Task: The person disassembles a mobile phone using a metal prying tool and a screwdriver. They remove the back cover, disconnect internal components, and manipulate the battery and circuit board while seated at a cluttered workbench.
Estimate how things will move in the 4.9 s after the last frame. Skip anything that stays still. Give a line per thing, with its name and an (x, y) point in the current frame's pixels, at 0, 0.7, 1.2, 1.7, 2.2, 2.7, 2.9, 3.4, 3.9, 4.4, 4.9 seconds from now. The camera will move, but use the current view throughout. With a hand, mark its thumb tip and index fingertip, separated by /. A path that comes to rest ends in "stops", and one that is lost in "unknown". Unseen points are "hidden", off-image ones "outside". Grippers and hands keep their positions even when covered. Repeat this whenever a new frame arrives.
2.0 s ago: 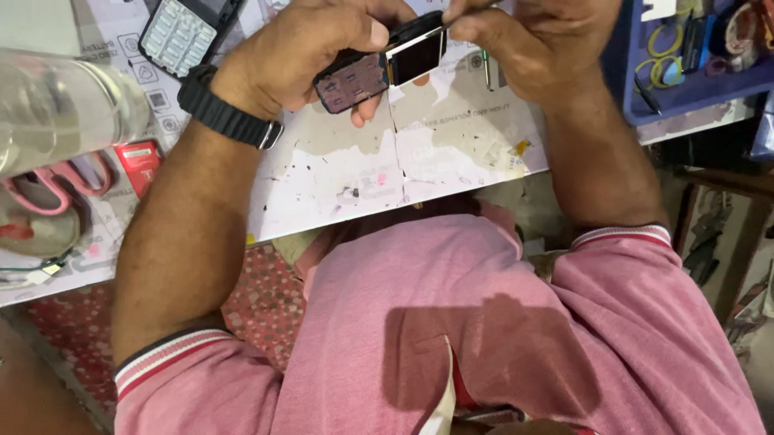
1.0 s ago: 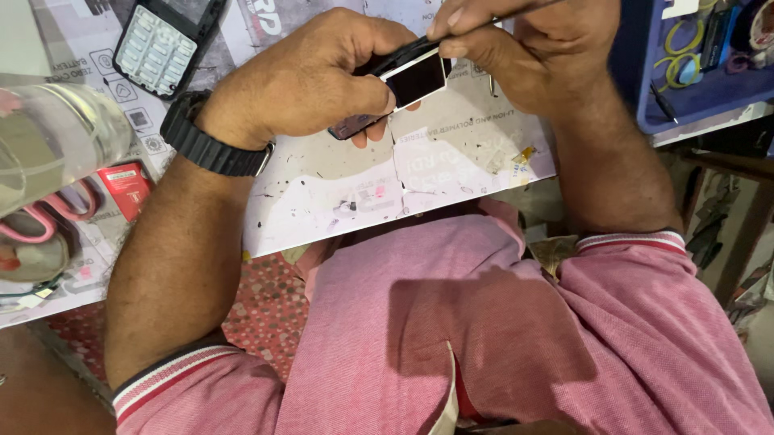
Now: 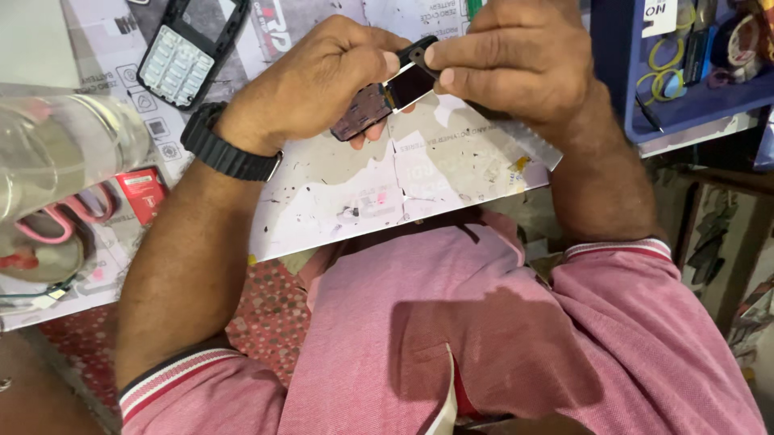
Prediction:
opened black keypad phone body: (386, 93) (381, 91) (385, 92) (385, 89) (384, 83) (365, 40) (381, 39) (408, 40) (407, 36) (404, 39) (391, 39)
flat metal prying tool: (493, 112) (488, 104) (475, 114) (488, 88) (513, 74) (503, 5) (510, 1) outside (453, 1) outside outside
left hand: (389, 61)/(424, 77) (381, 62)/(421, 75) (386, 58)/(418, 75) (388, 59)/(416, 77) (382, 47)/(401, 82) outside/(385, 7) outside (399, 15)/(425, 3) (404, 19)/outside (368, 3)/(429, 3) outside
right hand: (441, 86)/(449, 73) (423, 68)/(443, 70) (427, 71)/(436, 65) (431, 71)/(440, 69) (445, 55)/(457, 59) (472, 10)/(479, 9) (475, 8)/(479, 11) (478, 0)/(483, 1) outside outside/(464, 17) (475, 5)/(467, 9)

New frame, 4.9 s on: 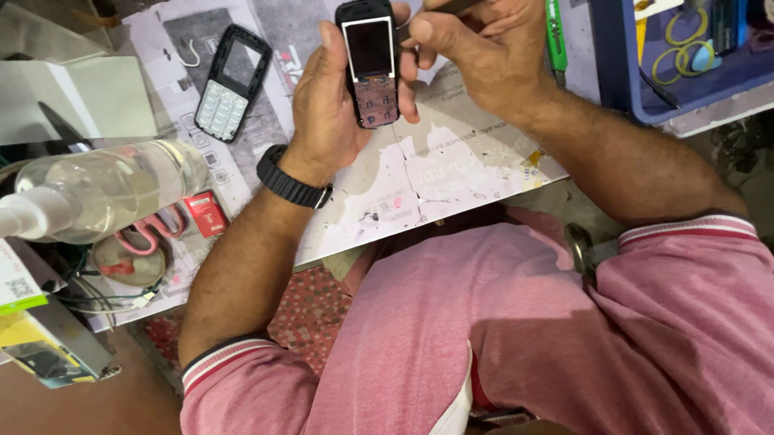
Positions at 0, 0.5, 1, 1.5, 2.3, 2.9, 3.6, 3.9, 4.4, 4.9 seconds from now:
opened black keypad phone body: (370, 65) (369, 67) (377, 69) (391, 67) (393, 65) (379, 67) (388, 67) (384, 64) (379, 70) (390, 64)
flat metal prying tool: (450, 8) (489, 25) (485, 12) (429, 18) (515, 20) (512, 27) (506, 8) (514, 13) (509, 29) (519, 26)
left hand: (316, 30)/(400, 20) (316, 27)/(404, 25) (324, 33)/(408, 29) (343, 36)/(413, 35) (352, 46)/(410, 24) (326, 32)/(406, 21) (343, 43)/(407, 22) (336, 37)/(407, 21) (328, 35)/(407, 24) (347, 46)/(408, 16)
right hand: (423, 26)/(421, 30) (425, 42)/(430, 25) (433, 23)/(439, 31) outside/(439, 12) (448, 16)/(437, 16) (446, 25)/(458, 9) (441, 15)/(443, 26) (438, 24)/(439, 24) (446, 30)/(454, 15) (446, 17)/(461, 11)

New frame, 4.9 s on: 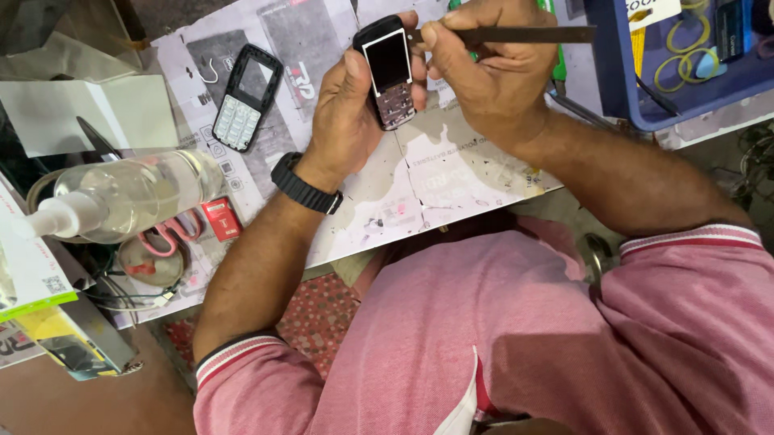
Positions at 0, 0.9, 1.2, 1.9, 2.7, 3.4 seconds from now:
opened black keypad phone body: (387, 73) (364, 91) (366, 91) (363, 87) (366, 92) (371, 95)
flat metal prying tool: (505, 35) (471, 36) (461, 63) (443, 31) (444, 30) (475, 44)
left hand: (344, 56)/(404, 29) (328, 46)/(391, 63) (356, 95)/(394, 60) (317, 32)/(389, 52) (318, 39)/(386, 54) (327, 33)/(393, 57)
right hand: (436, 28)/(450, 23) (427, 52)/(428, 57) (424, 87)/(417, 77) (413, 34)/(414, 46) (410, 50)/(410, 44) (409, 61)/(413, 59)

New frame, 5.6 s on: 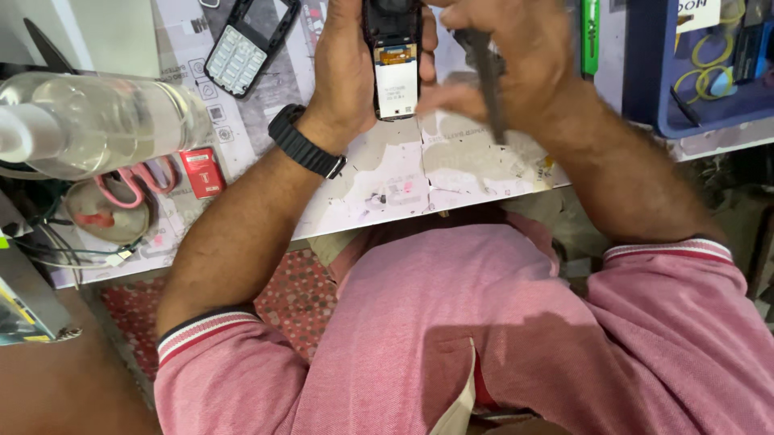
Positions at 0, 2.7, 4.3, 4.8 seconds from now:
opened black keypad phone body: (394, 53) (438, 16) (418, 33) (423, 34)
small black plastic inner cover: (393, 17) (478, 25) stops
left hand: outside/(416, 20) outside outside/(438, 2) outside
right hand: (418, 110)/(454, 16) outside unknown

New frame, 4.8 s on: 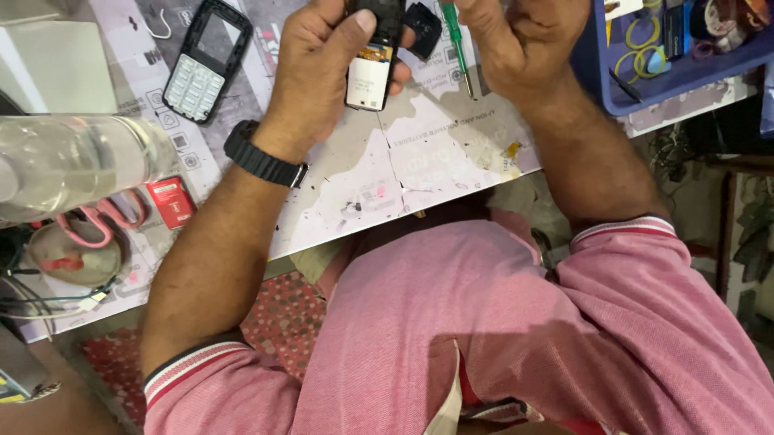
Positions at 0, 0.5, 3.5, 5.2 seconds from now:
left hand: (366, 13)/(390, 9) (368, 16)/(390, 7) (356, 1)/(386, 13) (357, 3)/(386, 12)
right hand: outside/(477, 19) outside unknown

